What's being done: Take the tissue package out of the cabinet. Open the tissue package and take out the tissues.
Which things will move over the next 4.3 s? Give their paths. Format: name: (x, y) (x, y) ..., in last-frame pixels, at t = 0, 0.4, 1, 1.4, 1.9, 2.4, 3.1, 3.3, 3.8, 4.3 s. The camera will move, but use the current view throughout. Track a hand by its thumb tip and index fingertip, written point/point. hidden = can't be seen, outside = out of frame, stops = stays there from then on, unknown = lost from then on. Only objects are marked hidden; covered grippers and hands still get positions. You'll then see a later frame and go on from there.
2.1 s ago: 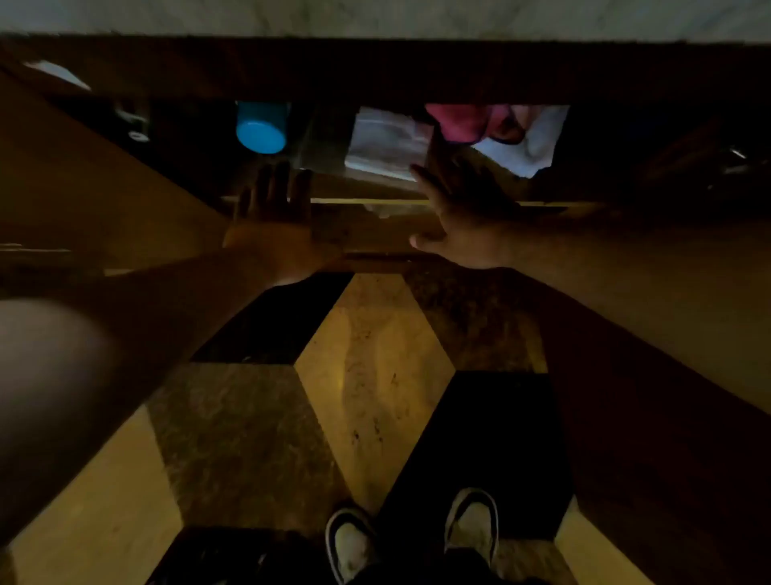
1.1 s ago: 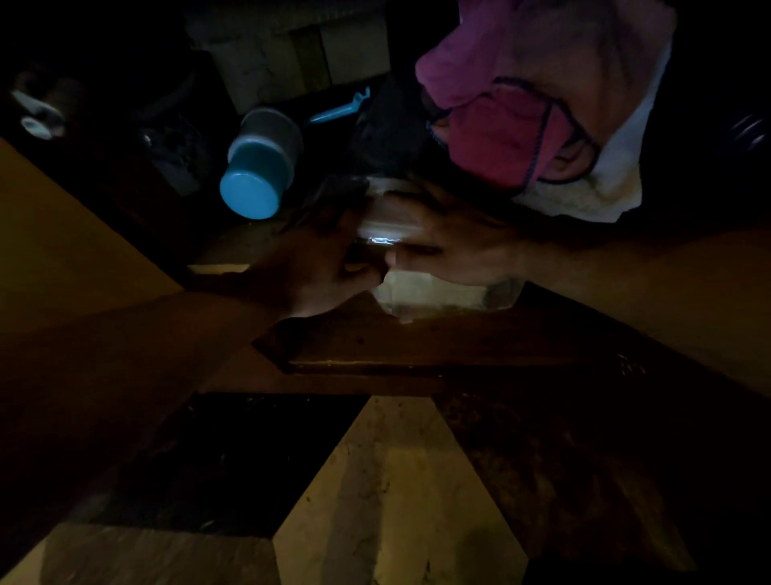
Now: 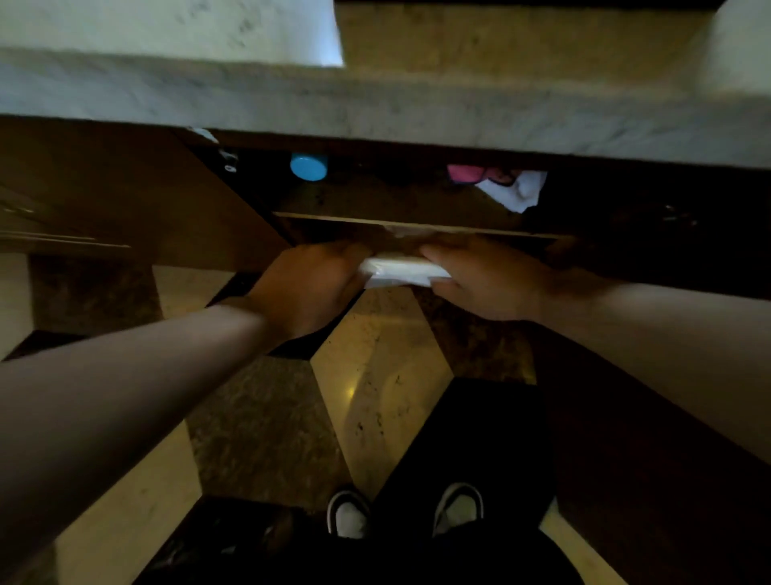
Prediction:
clear plastic zip bag: (395, 271) (405, 230) hidden hidden outside outside outside outside outside outside
stack of white tissues: (404, 271) (433, 227) hidden hidden outside outside outside outside outside outside
left hand: (368, 271)/(370, 254) (325, 189)/(330, 166) unknown
right hand: (426, 283)/(414, 256) (489, 231)/(462, 196) unknown

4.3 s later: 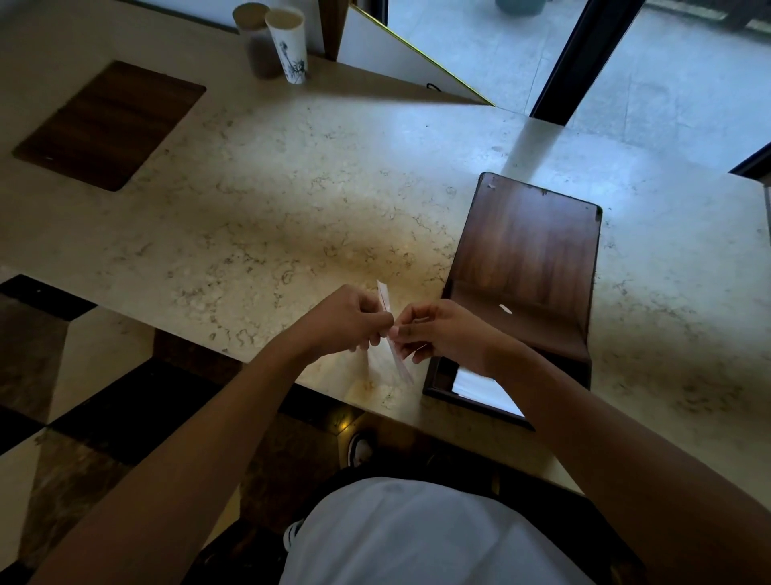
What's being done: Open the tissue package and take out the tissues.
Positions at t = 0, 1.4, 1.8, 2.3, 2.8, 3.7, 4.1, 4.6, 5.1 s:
clear plastic zip bag: (388, 339) (403, 333) (399, 335) (397, 327) (400, 339) (409, 314) (419, 308) (439, 314) (440, 319)
stack of white tissues: (383, 358) (396, 334) (390, 336) (391, 340) (398, 353) (387, 314) (385, 311) (412, 311) (417, 317)
left hand: (387, 321)/(383, 336) (379, 331)/(356, 343) (366, 321)/(341, 332) (382, 311)/(370, 339) (406, 306)/(396, 339) (366, 282)/(375, 295) (382, 306)/(387, 293) (407, 306)/(412, 292) (411, 311)/(414, 297)
right hand: (392, 333)/(394, 338) (427, 306)/(440, 330) (433, 310)/(452, 328) (412, 291)/(410, 297) (413, 321)/(397, 328) (438, 322)/(426, 305) (461, 314)/(451, 299) (467, 324)/(454, 312) (451, 323)/(453, 310)

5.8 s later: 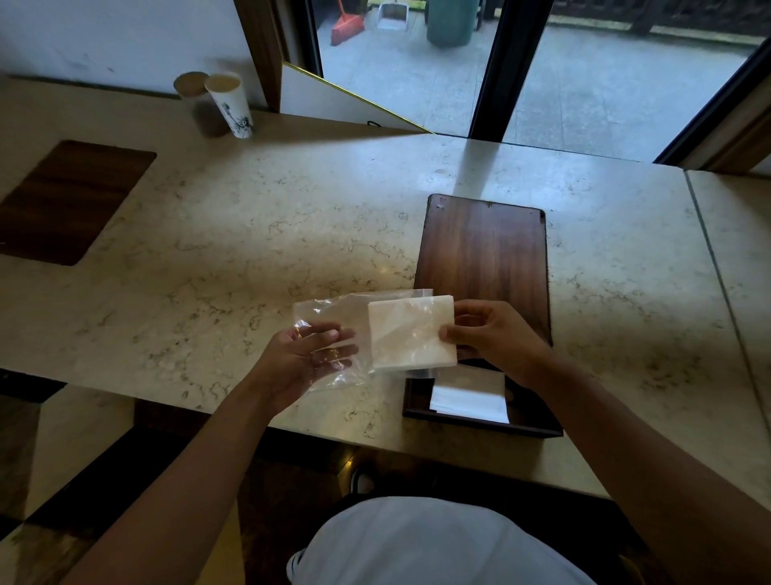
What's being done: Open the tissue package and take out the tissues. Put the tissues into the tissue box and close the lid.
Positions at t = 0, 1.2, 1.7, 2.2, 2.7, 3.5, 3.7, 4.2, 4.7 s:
clear plastic zip bag: (361, 338) (340, 353) (348, 346) stops
stack of white tissues: (412, 332) (433, 336) (430, 333) (422, 363) (463, 375) (476, 387) stops
left hand: (336, 338)/(341, 330) (339, 387)/(341, 386) (349, 387)/(362, 407) (399, 318)/(415, 342) (444, 363)/(438, 345) (452, 373)/(441, 370) (451, 372)/(440, 371) (446, 337)/(441, 351) (418, 313)/(417, 315)
right hand: (443, 330)/(437, 311) (457, 342)/(456, 327) (454, 337)/(452, 324) (450, 364)/(443, 349) (487, 381)/(487, 376) (500, 380)/(512, 397) (500, 381)/(513, 395) (534, 340)/(535, 364) (548, 336)/(542, 337)

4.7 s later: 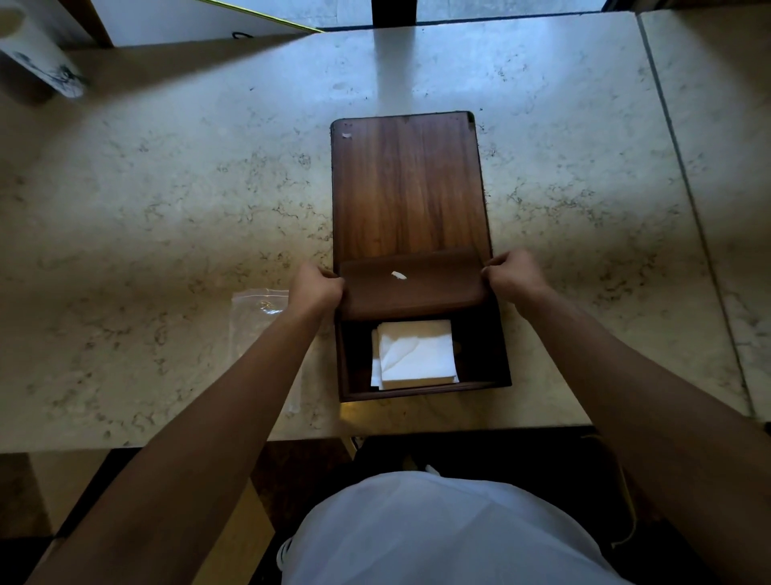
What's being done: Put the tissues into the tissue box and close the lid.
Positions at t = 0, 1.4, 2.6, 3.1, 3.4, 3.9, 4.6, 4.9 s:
stack of white tissues: (416, 352) hidden hidden (407, 304) (415, 332) (417, 344) stops
dark brown tissue box with flap lid: (422, 349) (422, 350) (422, 350) (408, 303) (418, 337) (418, 345) stops
left hand: (340, 283)/(340, 285) (331, 375)/(334, 369) (336, 306)/(353, 353) (314, 305)/(315, 303) (342, 355)/(331, 334) (339, 361)/(330, 337) (281, 360)/(279, 341) (230, 373)/(227, 356)
right hand: (489, 274)/(484, 274) (517, 347)/(512, 358) (499, 290)/(483, 329) (503, 285)/(505, 280) (500, 350)/(503, 315) (507, 364)/(504, 328) (442, 330)/(434, 310) (330, 340)/(325, 319)

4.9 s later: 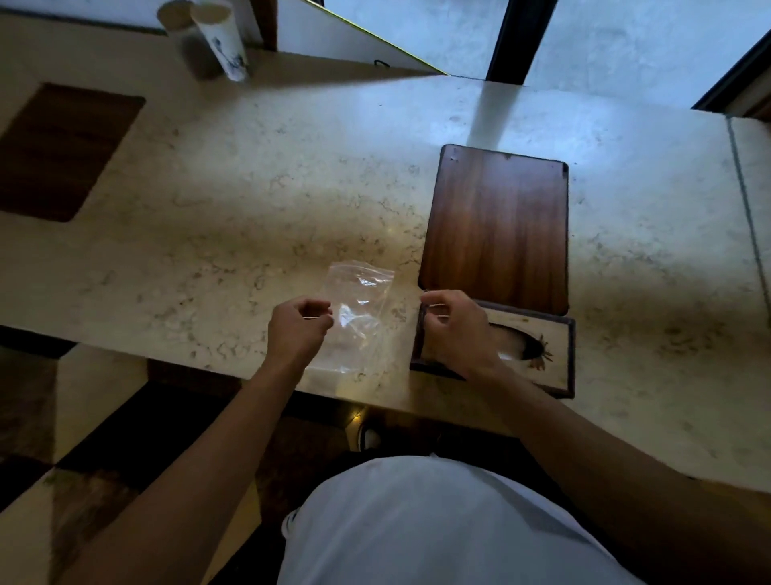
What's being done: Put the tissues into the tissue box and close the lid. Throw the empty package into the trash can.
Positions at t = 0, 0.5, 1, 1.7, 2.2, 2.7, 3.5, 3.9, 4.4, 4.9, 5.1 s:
clear plastic zip bag: (353, 316) (353, 316) (338, 318) (351, 306) (433, 328) (488, 331) (718, 450) outside outside outside outside
left hand: (328, 321)/(331, 305) (305, 322)/(304, 313) (312, 320)/(312, 323) (333, 297)/(333, 303) (391, 314)/(396, 317) (433, 328)/(448, 321) (696, 424)/(668, 411) outside outside (667, 572)/(681, 580) (632, 564)/(632, 571)
right hand: (427, 312)/(424, 295) (372, 318)/(386, 301) (380, 322)/(371, 330) (396, 309)/(392, 305) (478, 318)/(468, 320) (526, 337)/(521, 322) (749, 469)/outside outside outside outside outside

